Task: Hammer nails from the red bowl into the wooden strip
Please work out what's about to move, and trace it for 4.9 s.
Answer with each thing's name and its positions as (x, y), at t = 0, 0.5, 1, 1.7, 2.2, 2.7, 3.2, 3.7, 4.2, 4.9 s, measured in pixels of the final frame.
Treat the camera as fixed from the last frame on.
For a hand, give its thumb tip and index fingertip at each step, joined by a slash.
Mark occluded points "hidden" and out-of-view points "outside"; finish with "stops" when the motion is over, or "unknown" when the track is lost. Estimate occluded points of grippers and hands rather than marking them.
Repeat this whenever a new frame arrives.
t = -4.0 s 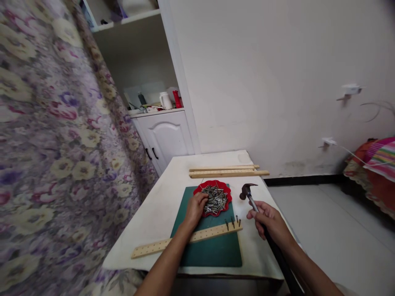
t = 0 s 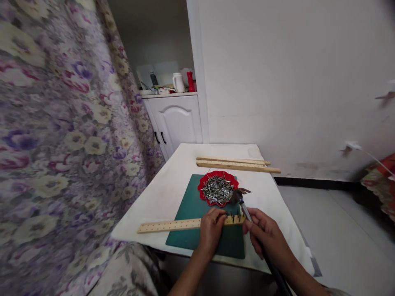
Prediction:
claw hammer with black handle: (255, 231) (260, 228) (261, 228) (268, 225) (259, 229) (259, 228) (261, 228) (259, 230) (258, 229) (249, 241)
metal nail: hidden hidden hidden hidden (240, 217) (236, 216) (225, 217) (226, 218) stops
left hand: (224, 215)/(228, 215) (214, 192)/(216, 192) (214, 191)/(214, 194) (214, 192)/(216, 193) (237, 218)/(243, 218) (237, 219)/(236, 218) (224, 217)/(224, 220) (226, 217)/(226, 220) (226, 218)/(228, 221) (224, 221)/(227, 223)
right hand: (246, 220)/(242, 215) (251, 214)/(247, 209) (252, 213)/(249, 209) (259, 209)/(256, 205) (246, 214)/(247, 205) (247, 214)/(247, 206) (250, 213)/(248, 205) (248, 215)/(247, 208) (248, 217)/(245, 210) (241, 236)/(235, 229)

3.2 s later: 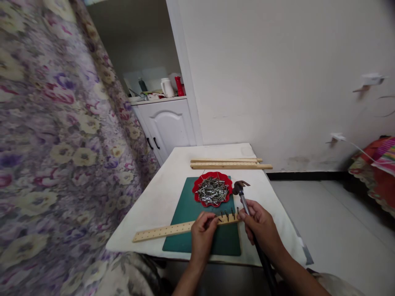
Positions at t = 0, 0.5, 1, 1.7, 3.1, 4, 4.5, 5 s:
claw hammer with black handle: (252, 224) (250, 226) (249, 226) (241, 239) (246, 226) (254, 224) stops
metal nail: hidden hidden hidden hidden hidden (205, 218) (215, 216) (216, 216)
left hand: (218, 217)/(218, 221) (219, 217)/(221, 221) (220, 219)/(223, 221) (219, 222)/(222, 223) (199, 194)/(201, 197) (202, 218)/(206, 220) (212, 220)/(216, 222) (213, 219)/(216, 222)
right hand: (240, 211)/(239, 204) (239, 214)/(238, 207) (239, 215)/(237, 209) (233, 235)/(228, 228) (237, 217)/(234, 214) (245, 212)/(242, 208) (245, 212)/(242, 209) (244, 213)/(242, 212)

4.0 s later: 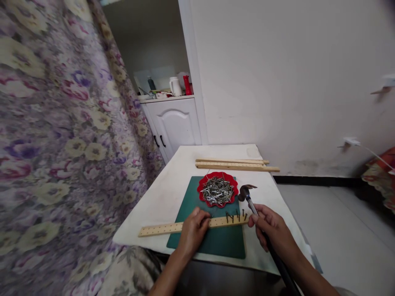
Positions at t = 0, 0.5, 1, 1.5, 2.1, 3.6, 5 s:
claw hammer with black handle: (261, 227) (261, 227) (261, 227) (259, 228) (243, 236) (263, 225) (260, 229)
metal nail: (210, 217) (220, 216) (221, 215) (222, 217) (222, 216) (222, 217) hidden
left hand: (207, 217)/(211, 220) (217, 220)/(221, 222) (218, 219)/(221, 222) (221, 218)/(222, 219) (223, 218)/(221, 223) (218, 220)/(222, 219) (230, 215)/(233, 215)
right hand: (252, 214)/(248, 210) (252, 214)/(248, 211) (252, 215)/(249, 213) (249, 216)/(246, 212) (233, 229)/(229, 222) (254, 211)/(251, 205) (251, 216)/(248, 213)

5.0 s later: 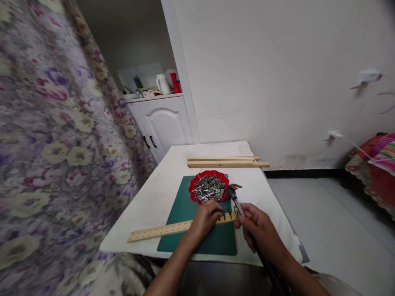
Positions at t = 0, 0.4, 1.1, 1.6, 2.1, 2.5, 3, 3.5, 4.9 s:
claw hammer with black handle: (248, 226) (247, 227) (247, 227) (248, 227) (258, 225) (255, 225) (251, 225) (250, 223) (233, 235)
wooden strip with rows of holes: (184, 227) (184, 227) (184, 227) (184, 227) (185, 227) (179, 246) (188, 263) (192, 254) (192, 254)
left hand: (221, 214)/(224, 214) (220, 214)/(226, 214) (221, 213)/(227, 214) (220, 214)/(227, 210) (204, 228)/(207, 212) (203, 232)/(205, 226) (200, 228)/(203, 229) (213, 216)/(216, 216) unknown
right hand: (239, 214)/(237, 211) (237, 217)/(235, 212) (237, 218)/(234, 213) (239, 215)/(236, 210) (249, 206)/(249, 202) (246, 207)/(246, 203) (243, 209)/(242, 204) (241, 208)/(241, 204) (224, 228)/(219, 222)

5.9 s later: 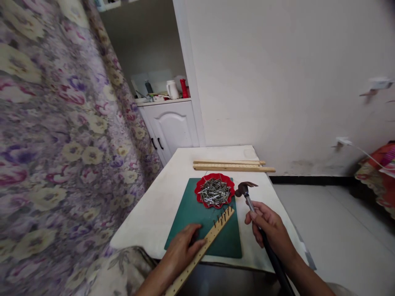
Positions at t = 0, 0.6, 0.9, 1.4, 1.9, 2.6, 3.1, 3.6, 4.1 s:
claw hammer with black handle: (259, 224) (262, 225) (261, 223) (253, 220) (249, 216) (251, 223) (252, 227) stops
wooden strip with rows of holes: (197, 257) (186, 247) (187, 236) (195, 227) stops
metal nail: hidden hidden hidden hidden hidden (232, 216) (231, 215) (220, 221) (222, 223)
left hand: (203, 242)/(204, 229) (188, 249)/(196, 238) (189, 239)/(198, 232) (193, 230)/(201, 225) (210, 195)/(212, 195) (225, 216)/(228, 220) (232, 218)/(228, 211) (217, 221)/(216, 222) (221, 223)/(222, 227)
right hand: (251, 211)/(247, 205) (253, 210)/(249, 205) (252, 210)/(248, 205) (246, 207)/(243, 204) (243, 204)/(241, 200) (239, 208)/(239, 201) (240, 214)/(239, 204) (243, 212)/(241, 206) (243, 215)/(240, 208)

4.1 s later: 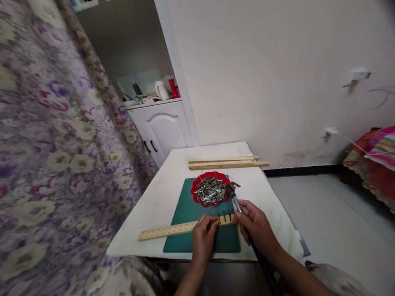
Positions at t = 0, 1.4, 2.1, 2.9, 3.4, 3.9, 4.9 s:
claw hammer with black handle: (246, 224) (239, 240) (248, 222) (244, 219) (244, 220) (244, 222) (243, 225)
metal nail: hidden hidden hidden hidden (219, 203) (227, 218) (211, 219)
left hand: (217, 221)/(219, 225) (218, 222)/(220, 226) (205, 214)/(208, 215) (207, 189)/(209, 191) (217, 206)/(221, 206) (227, 221)/(227, 219) (210, 218)/(211, 222)
right hand: (237, 211)/(234, 205) (231, 239)/(225, 232) (241, 211)/(237, 206) (237, 211)/(234, 207) (232, 208)/(233, 202) (232, 212)/(232, 205) (231, 215)/(230, 207)

